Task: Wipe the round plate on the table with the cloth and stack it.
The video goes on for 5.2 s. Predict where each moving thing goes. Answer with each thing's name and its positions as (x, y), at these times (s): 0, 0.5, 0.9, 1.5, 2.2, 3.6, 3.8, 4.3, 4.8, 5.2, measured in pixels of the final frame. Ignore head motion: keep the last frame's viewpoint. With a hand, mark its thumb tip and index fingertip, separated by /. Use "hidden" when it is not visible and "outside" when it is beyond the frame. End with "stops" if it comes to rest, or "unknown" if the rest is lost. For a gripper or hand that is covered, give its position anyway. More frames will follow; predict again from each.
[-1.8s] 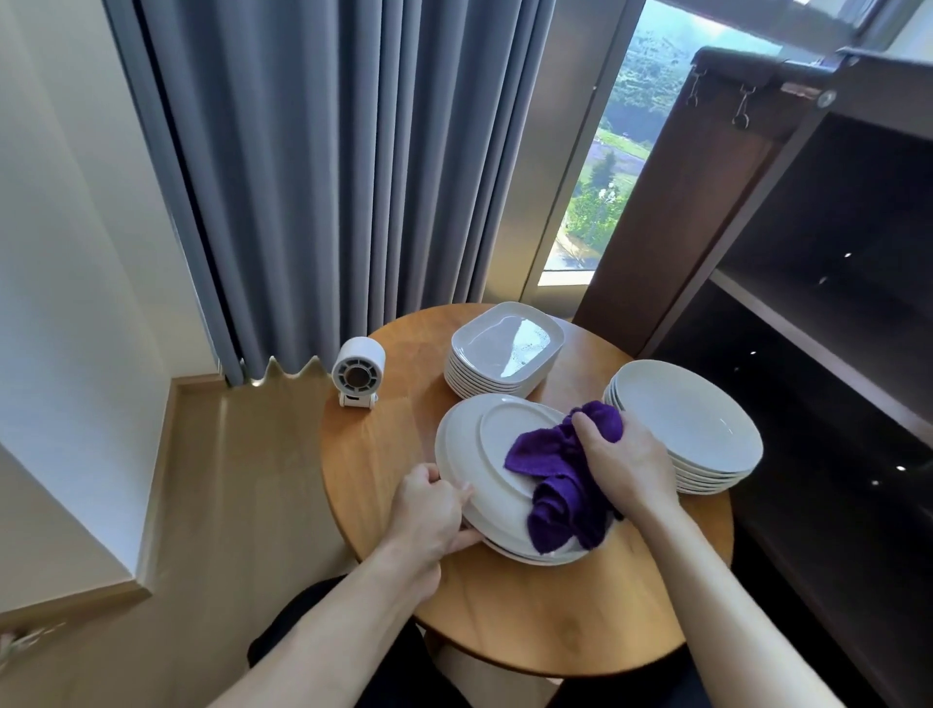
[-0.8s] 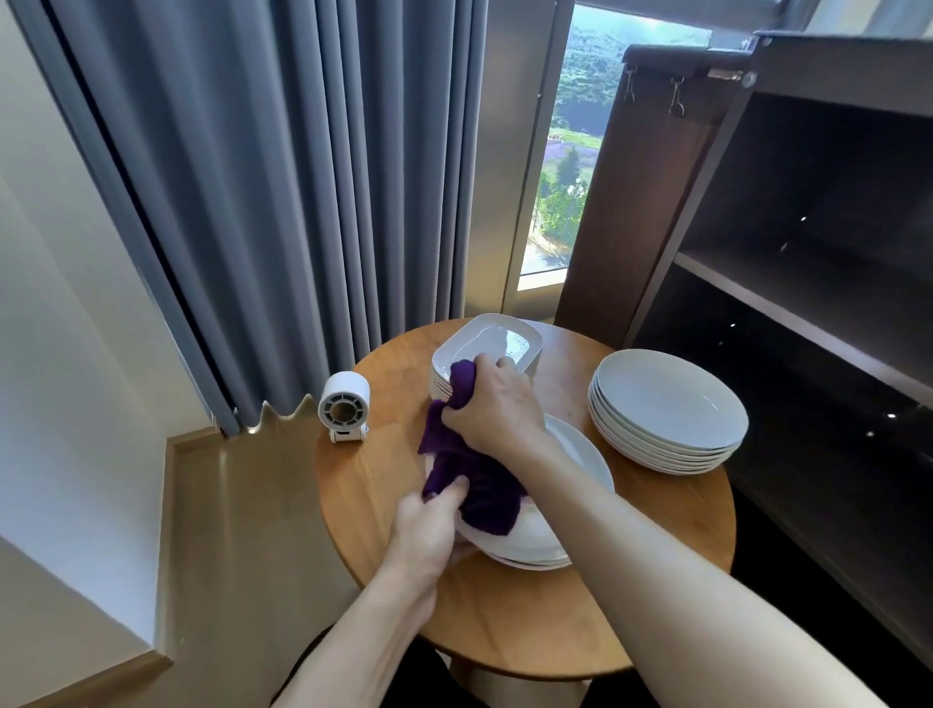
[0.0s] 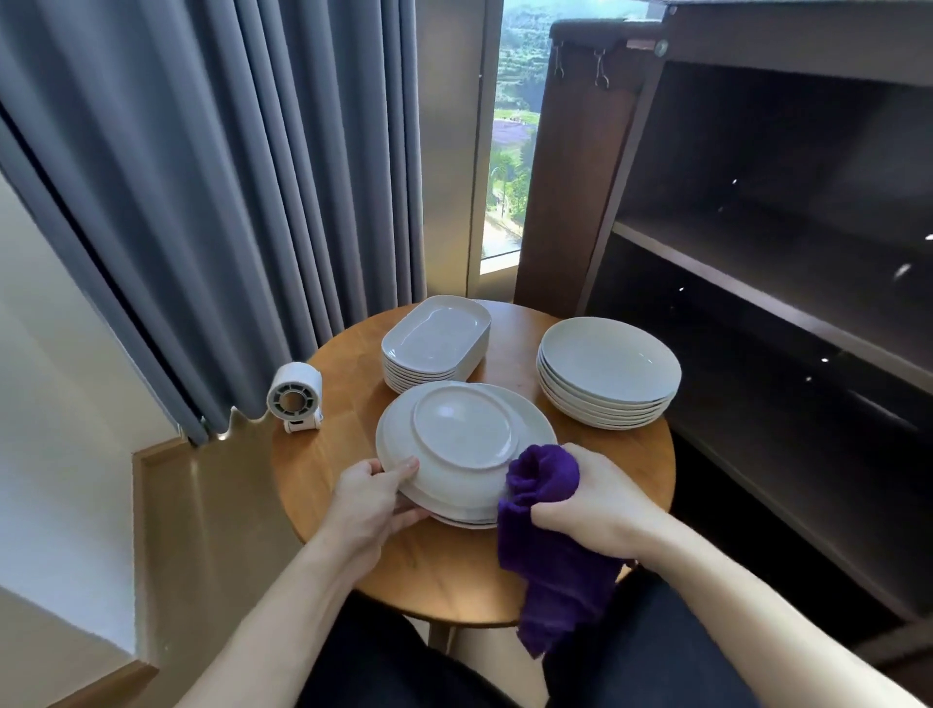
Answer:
purple cloth: (551, 547) (623, 532) (628, 524) (639, 523) (636, 521) (575, 479) (511, 474) (437, 469) (514, 406) (431, 456)
round white plate: (464, 445) (456, 451) (468, 443) (608, 351) (622, 356) (612, 356) stops
left hand: (417, 461)/(409, 463) (414, 469)/(408, 469) (429, 450)/(416, 443) (587, 395)/(593, 385) (597, 402)/(620, 380) (449, 510)/(426, 461) (448, 509)/(413, 445) (440, 511)/(387, 418) (434, 507)/(390, 425) (397, 516)/(379, 414)
right hand: (534, 513)/(534, 476) (607, 525)/(602, 479) (612, 511)/(611, 462) (624, 495)/(630, 458) (621, 492)/(631, 461) (562, 450)/(585, 404) (491, 441)/(500, 403) (436, 487)/(431, 469) (478, 426)/(474, 390) (420, 482)/(414, 449)

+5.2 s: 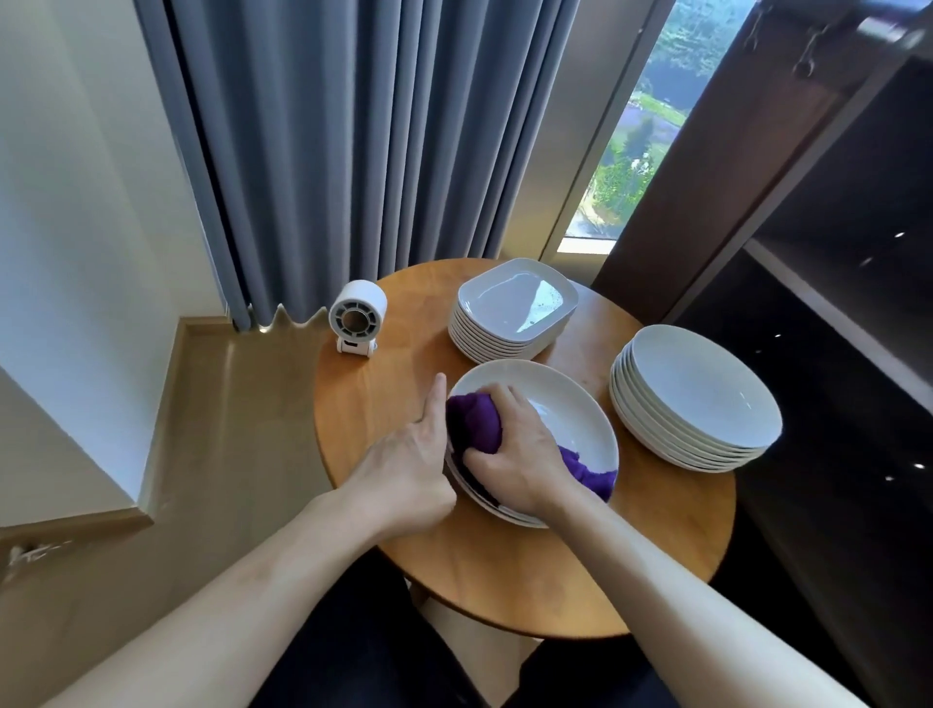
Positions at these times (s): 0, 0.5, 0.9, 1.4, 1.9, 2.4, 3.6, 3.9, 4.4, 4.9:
purple cloth: (484, 428) (597, 441) (551, 534) (639, 546) (641, 540) (662, 527) (648, 531) (653, 524) (540, 397) (445, 358)
round white plate: (534, 435) (534, 435) (534, 435) (534, 435) (534, 435) (547, 429) (531, 427) (516, 430) (512, 437) (521, 436)
left hand: (432, 479)/(443, 366) (478, 485)/(488, 431) (498, 492)/(501, 472) (498, 498)/(492, 486) (500, 498)/(506, 479) (512, 474)/(516, 475) (492, 428)/(502, 424) (461, 422)/(473, 431) (461, 435)/(465, 445) (453, 438)/(468, 435)
right hand: (466, 452)/(467, 414) (559, 445)/(559, 409) (532, 516)/(531, 479) (645, 533)/(643, 481) (637, 527)/(635, 475) (668, 501)/(679, 459) (649, 499)/(667, 463) (655, 498)/(675, 457) (507, 422)/(538, 365) (429, 381)/(444, 335)

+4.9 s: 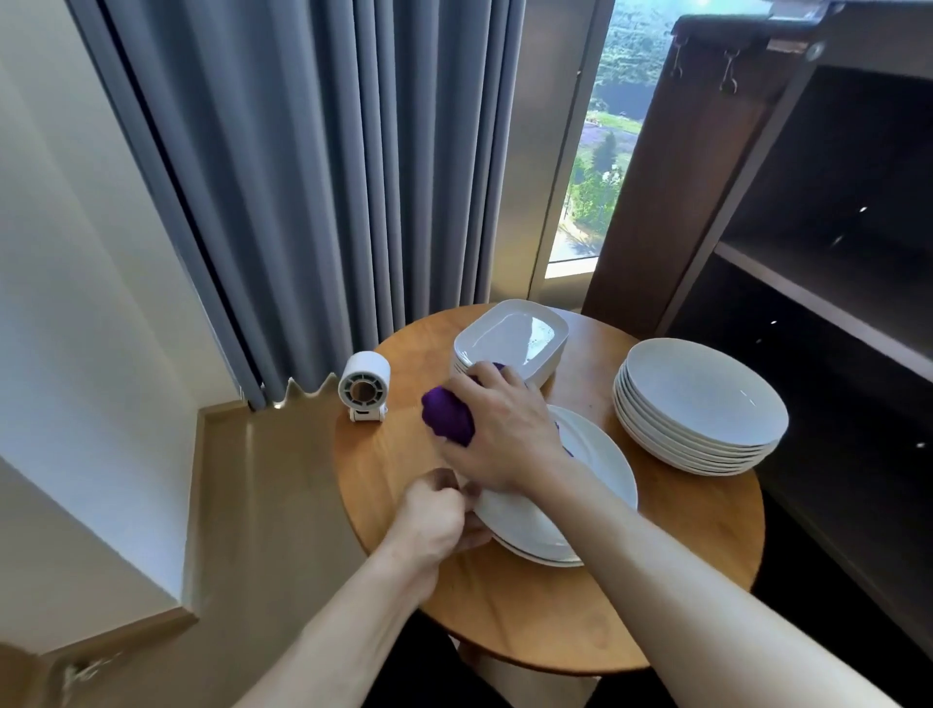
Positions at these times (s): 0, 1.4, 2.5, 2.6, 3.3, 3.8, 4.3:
purple cloth: (450, 413) (496, 499) (537, 501) (570, 519) (677, 553) (676, 540) (672, 541)
round white plate: (536, 474) (533, 472) (529, 477) (528, 477) (538, 474) (714, 367) (725, 390)
left hand: (471, 489)/(485, 483) (447, 442)/(498, 476) (486, 493)/(481, 503) (486, 492)/(478, 503) (505, 473)/(505, 460) (668, 392)/(683, 388) (678, 414)/(709, 410)
right hand: (440, 438)/(446, 392) (462, 567)/(460, 506) (530, 541)/(524, 482) (564, 556)/(553, 495) (674, 558)/(650, 517) (671, 549)/(656, 516) (670, 548)/(661, 523)

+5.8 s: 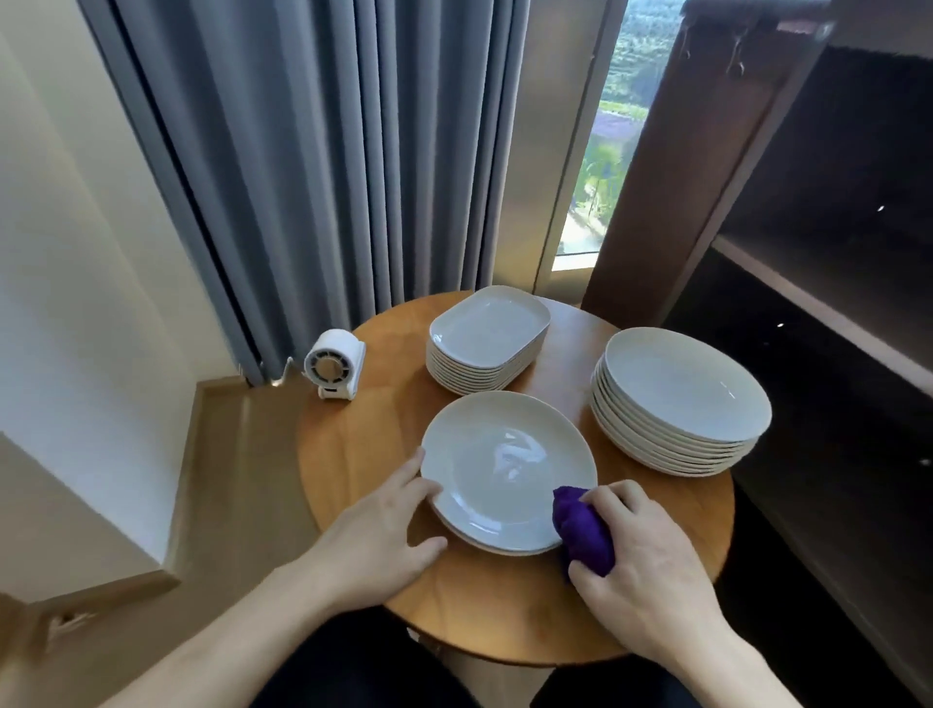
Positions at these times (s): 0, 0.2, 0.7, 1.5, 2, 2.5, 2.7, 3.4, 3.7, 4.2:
purple cloth: (582, 530) (551, 505) (454, 451) (552, 441) (505, 528) (629, 523) (636, 517) (655, 519) (628, 521) (612, 522)
round white plate: (507, 470) (507, 470) (507, 470) (507, 470) (507, 470) (507, 470) (507, 470) (507, 470) (500, 469) (476, 414)
left hand: (449, 536)/(451, 482) (439, 529)/(444, 471) (415, 514)/(412, 425) (422, 523)/(448, 457) (444, 537)/(471, 483) (460, 563)/(448, 533) (491, 589)/(487, 551) (472, 546)/(481, 524) (479, 536)/(483, 525) (433, 433)/(458, 445)
right hand: (562, 562)/(570, 511) (538, 512)/(549, 491) (430, 445)/(436, 421) (478, 445)/(486, 415) (470, 560)/(462, 522) (612, 557)/(607, 504) (616, 538)/(619, 490) (648, 517)/(642, 481) (610, 532)/(615, 487) (594, 539)/(600, 497)

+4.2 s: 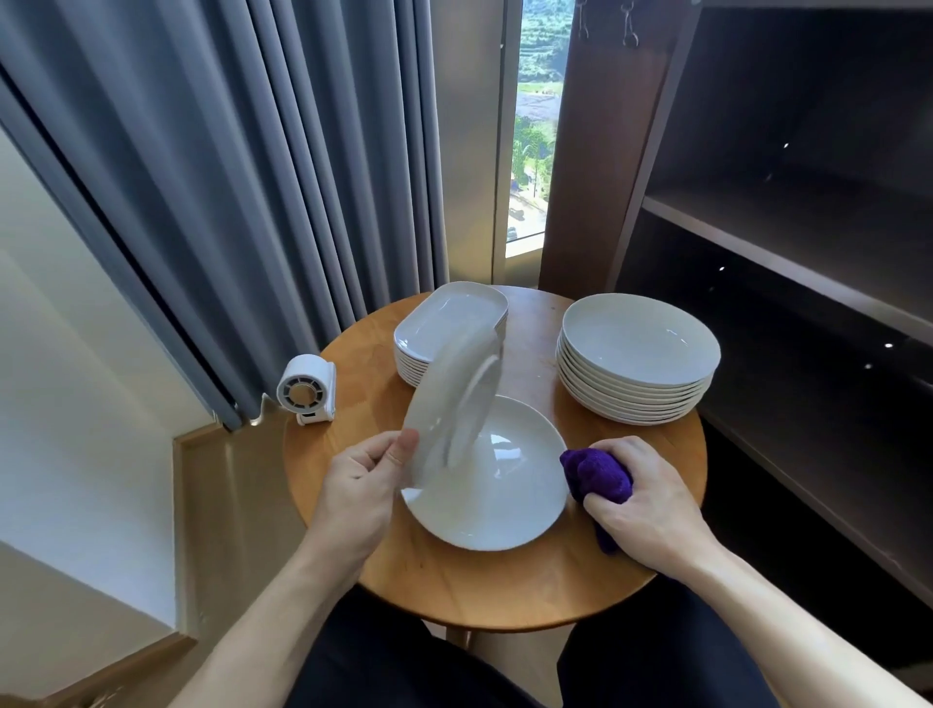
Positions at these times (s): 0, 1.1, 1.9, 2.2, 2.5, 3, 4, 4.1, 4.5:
purple cloth: (596, 479) (432, 450) (509, 422) (526, 504) (444, 533) (415, 501) (552, 507) (607, 514) (612, 529)
round white plate: (452, 406) (458, 461) (458, 457) (455, 462) (447, 459) (450, 453) (444, 465) stops
left hand: (413, 431)/(439, 438) (409, 480)/(431, 463) (411, 474)/(413, 462) (414, 475)/(416, 459) (382, 452)/(409, 455) (396, 456)/(418, 459) (395, 465)/(400, 461) (393, 466)/(400, 462) (402, 454)/(400, 444)
right hand: (583, 498)/(581, 458) (416, 472)/(414, 427) (472, 382)/(484, 380) (518, 432)/(542, 438) (409, 454)/(439, 444) (396, 539)/(384, 484) (551, 495)/(541, 451) (603, 495)/(598, 448) (587, 531)/(594, 472)

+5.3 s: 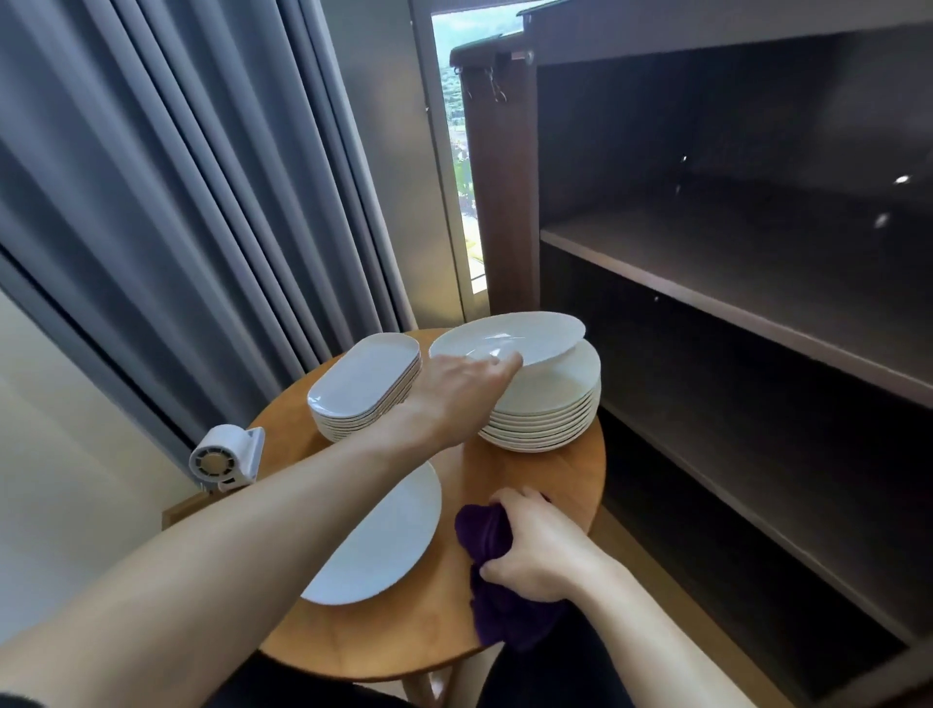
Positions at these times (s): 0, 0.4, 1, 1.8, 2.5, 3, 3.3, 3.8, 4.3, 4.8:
purple cloth: (499, 569) (496, 572) (493, 544) (479, 578) (425, 532) (446, 508) (343, 582) (480, 547) (435, 444) (328, 527)
round white plate: (507, 340) (519, 359) (529, 362) (514, 366) stops
round white plate: (372, 537) (372, 537) (372, 537) (364, 523) (276, 478) (285, 457) (295, 458) (315, 484) (357, 506) (362, 518)
left hand: (476, 379)/(504, 359) (495, 391)/(522, 379) (523, 428)/(537, 401) (314, 562)/(300, 542) (230, 532)/(219, 511) (235, 523)/(229, 495) (245, 520)/(232, 493) (271, 529)/(254, 505) (305, 540)/(291, 515) (308, 560)/(301, 538)
right hand: (482, 569)/(490, 495) (492, 574)/(494, 493) (489, 519)/(489, 481) (455, 570)/(464, 536) (381, 541)/(403, 492) (352, 488)/(389, 454) (287, 609)/(301, 559) (480, 570)/(489, 502) (392, 466)/(368, 412) (327, 563)/(322, 498)

